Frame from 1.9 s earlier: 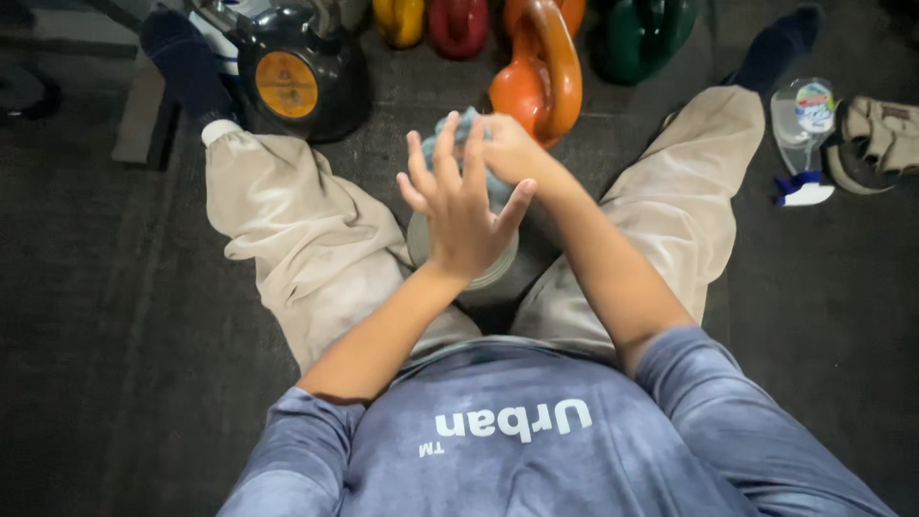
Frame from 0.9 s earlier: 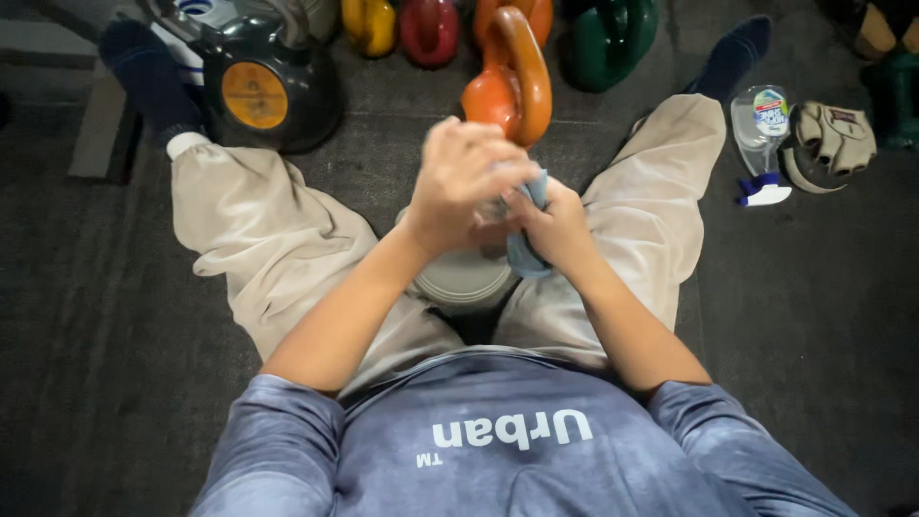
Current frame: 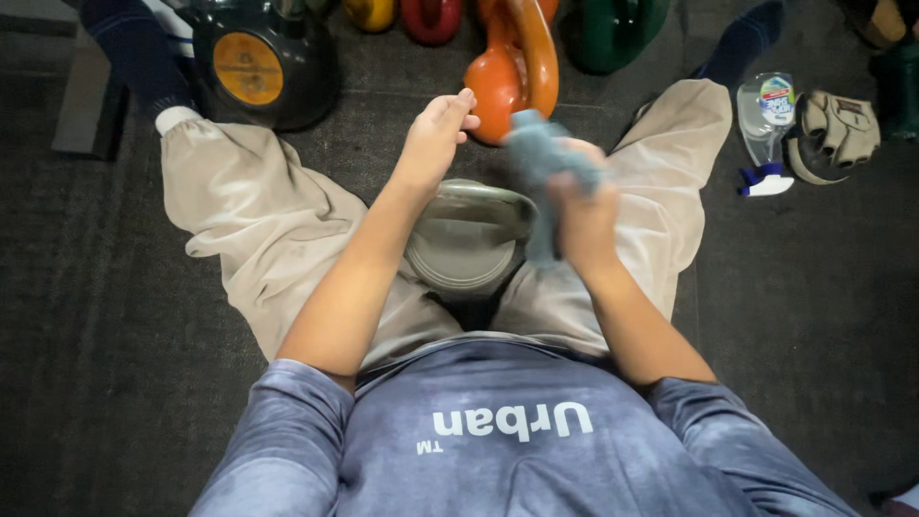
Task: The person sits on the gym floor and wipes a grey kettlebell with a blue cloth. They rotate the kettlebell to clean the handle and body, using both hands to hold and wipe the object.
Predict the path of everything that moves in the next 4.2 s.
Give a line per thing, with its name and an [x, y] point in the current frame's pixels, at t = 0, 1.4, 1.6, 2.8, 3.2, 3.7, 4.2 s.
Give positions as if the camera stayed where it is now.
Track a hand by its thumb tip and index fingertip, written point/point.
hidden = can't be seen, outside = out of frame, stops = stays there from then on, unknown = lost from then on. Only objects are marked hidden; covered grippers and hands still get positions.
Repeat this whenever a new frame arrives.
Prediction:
blue cloth: [543, 172] [537, 193] [471, 198] [516, 195] [534, 168] [517, 181] [459, 204]
left hand: [465, 94]/[478, 106] [461, 97]/[467, 102] [458, 96]/[467, 101] [452, 96]/[461, 98] stops
right hand: [557, 172]/[553, 147] [539, 172]/[532, 186] [472, 233]/[461, 172] [502, 188]/[504, 189] [495, 230]/[550, 139] [533, 168]/[530, 152] [452, 232]/[459, 175]

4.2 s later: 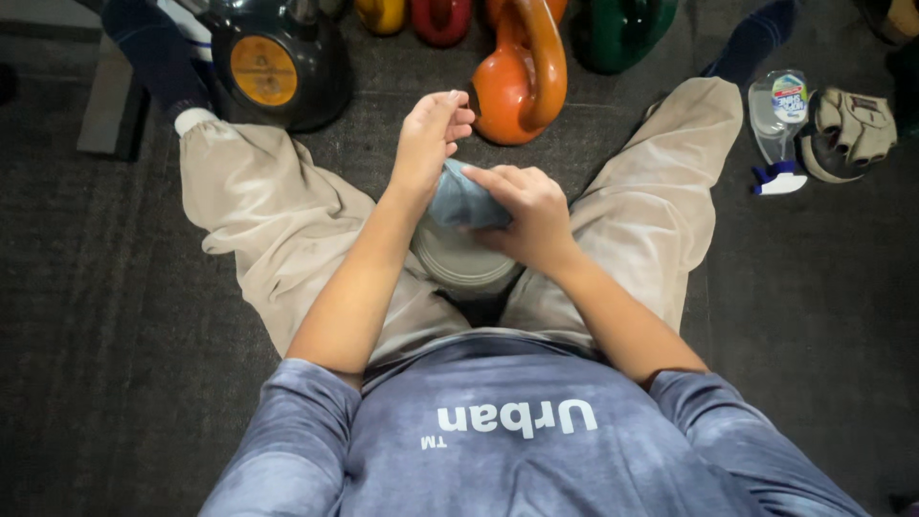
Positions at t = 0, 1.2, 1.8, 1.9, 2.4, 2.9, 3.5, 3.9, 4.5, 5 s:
blue cloth: [467, 200] [537, 163] [485, 197] [503, 181] [482, 199] [546, 154] [484, 194] [501, 192] [483, 204] [533, 160]
right hand: [460, 227]/[467, 171] [533, 149]/[534, 139] [490, 196]/[473, 179] [504, 173]/[496, 156] [468, 215]/[447, 181] [544, 142]/[543, 107] [463, 221]/[471, 167] [488, 177]/[489, 169] [466, 223]/[469, 168] [545, 150]/[542, 132]

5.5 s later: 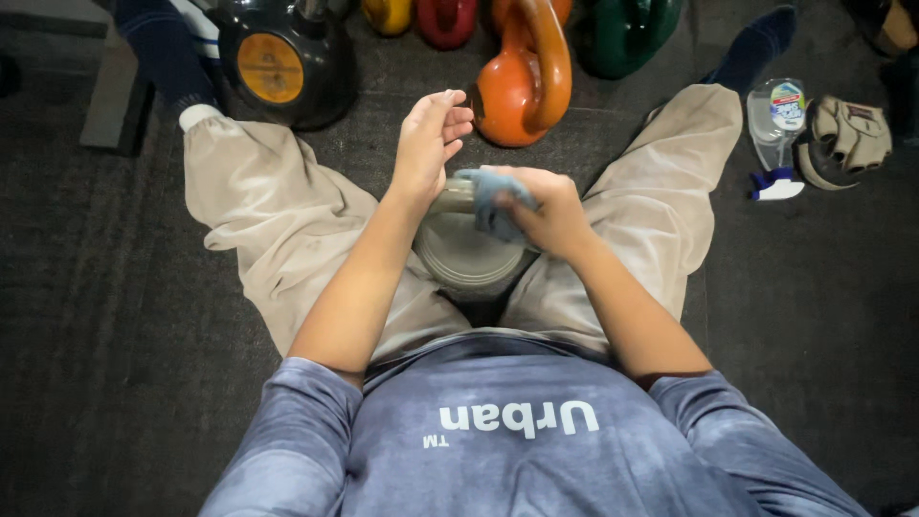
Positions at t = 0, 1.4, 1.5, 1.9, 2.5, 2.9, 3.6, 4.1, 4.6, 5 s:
grey kettlebell: [468, 237] [468, 237] [468, 237] [468, 237] [468, 237] [468, 237] [468, 237] [476, 251] [463, 251] [470, 259]
blue cloth: [495, 200] [516, 206] [510, 213] [546, 190] [518, 199] [564, 173] [521, 203] [539, 214] [565, 128] [479, 203]
left hand: [448, 94]/[463, 96] [446, 96]/[460, 96] [444, 96]/[459, 97] [444, 95]/[459, 96] [449, 92]/[460, 94] [450, 94]/[461, 94] [502, 129]/[499, 127] [534, 209]/[504, 154] [541, 313]/[499, 287] [534, 351]/[507, 313]
right hand: [497, 195]/[486, 173] [513, 208]/[496, 184] [504, 209]/[496, 179] [566, 167]/[551, 162] [514, 189]/[508, 170] [595, 141]/[587, 158] [516, 177]/[527, 205] [551, 196]/[548, 210] [586, 132]/[601, 118] [471, 199]/[476, 199]

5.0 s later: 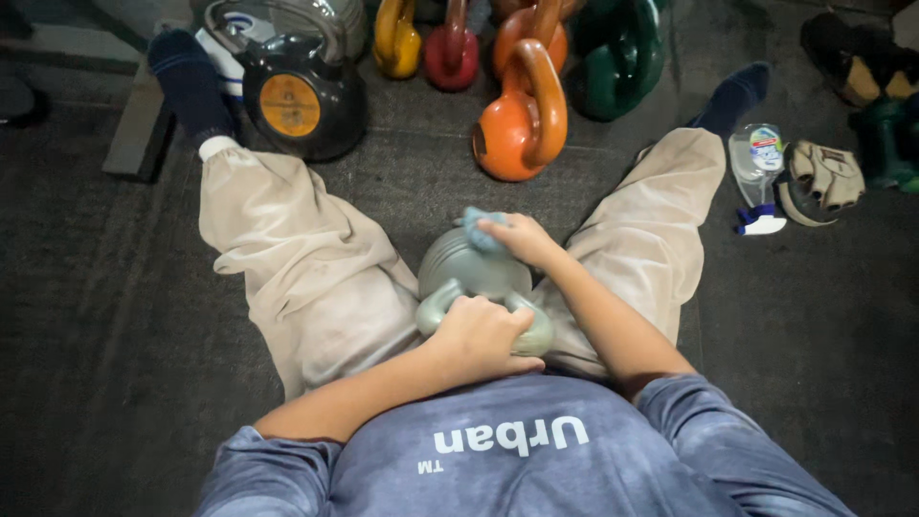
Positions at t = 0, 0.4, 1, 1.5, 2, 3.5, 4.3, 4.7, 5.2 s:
blue cloth: [484, 228] [497, 231] [492, 227] [492, 248] [477, 228] [511, 248] [511, 241] [484, 240] [519, 245]
left hand: [538, 368]/[512, 331] [535, 372]/[516, 337] [531, 368]/[513, 333] [536, 370]/[513, 335] [542, 356]/[509, 323] [543, 344]/[512, 313] [543, 351]/[513, 321] stops
right hand: [476, 225]/[480, 225] [490, 235]/[492, 228] [471, 212]/[474, 223] [496, 267]/[485, 257] [484, 226]/[474, 219] [501, 260]/[497, 235] [512, 233]/[499, 223] [446, 274]/[439, 262] [511, 216]/[503, 227]

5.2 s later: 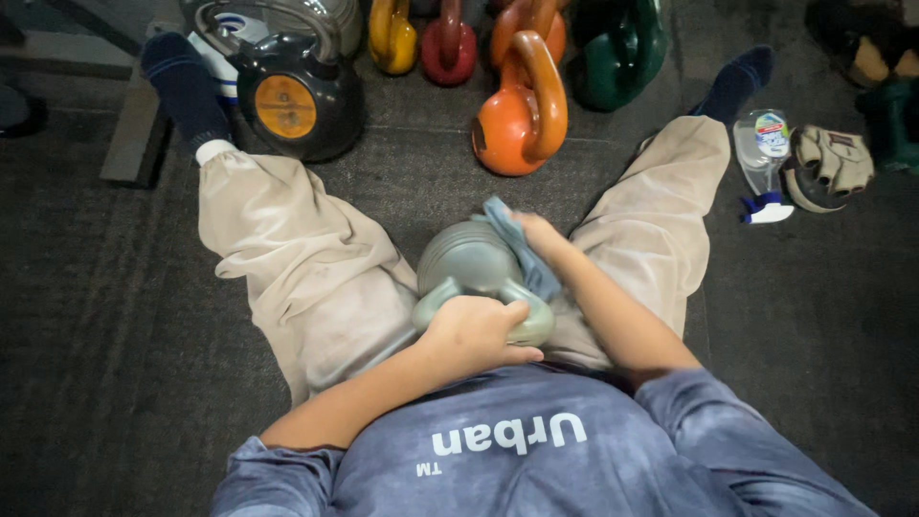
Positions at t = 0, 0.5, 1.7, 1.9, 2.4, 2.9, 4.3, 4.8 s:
blue cloth: [517, 244] [485, 241] [449, 228] [508, 231] [476, 244] [528, 254] [486, 220] [539, 262]
left hand: [538, 357]/[513, 323] [531, 364]/[516, 327] [536, 351]/[507, 315] [536, 338]/[504, 307] [535, 344]/[507, 312] [532, 352]/[504, 316] [519, 372]/[510, 327] [542, 351]/[507, 316]
right hand: [507, 215]/[500, 226] [442, 276]/[429, 266] [444, 225]/[450, 236] [499, 220]/[498, 219] [471, 256]/[459, 246] [523, 232]/[516, 227] [470, 206]/[467, 207] [528, 225]/[527, 242]

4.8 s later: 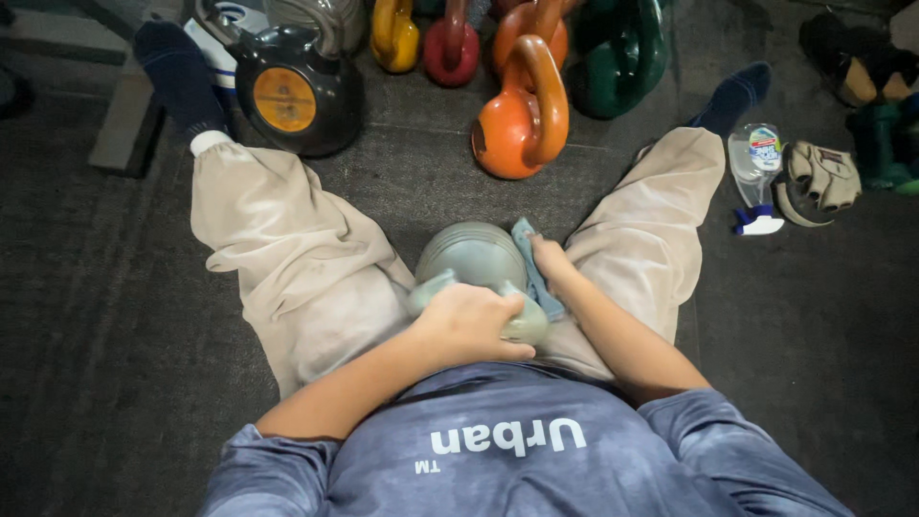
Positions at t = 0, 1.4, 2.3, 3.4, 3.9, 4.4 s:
grey kettlebell: [472, 273] [472, 268] [453, 264] [464, 253] [464, 254] [458, 260]
blue cloth: [534, 266] [521, 290] [481, 230] [515, 263] [520, 240] [510, 241]
left hand: [537, 355]/[503, 320] [532, 238]/[493, 237] [481, 303]/[451, 287] [526, 210]/[483, 217] [506, 239]/[468, 238] [487, 278]/[456, 269]
right hand: [525, 229]/[523, 246] [523, 242]/[526, 249] [469, 221]/[476, 206] [512, 233]/[518, 238] [530, 216]/[527, 223] [512, 215]/[505, 217]

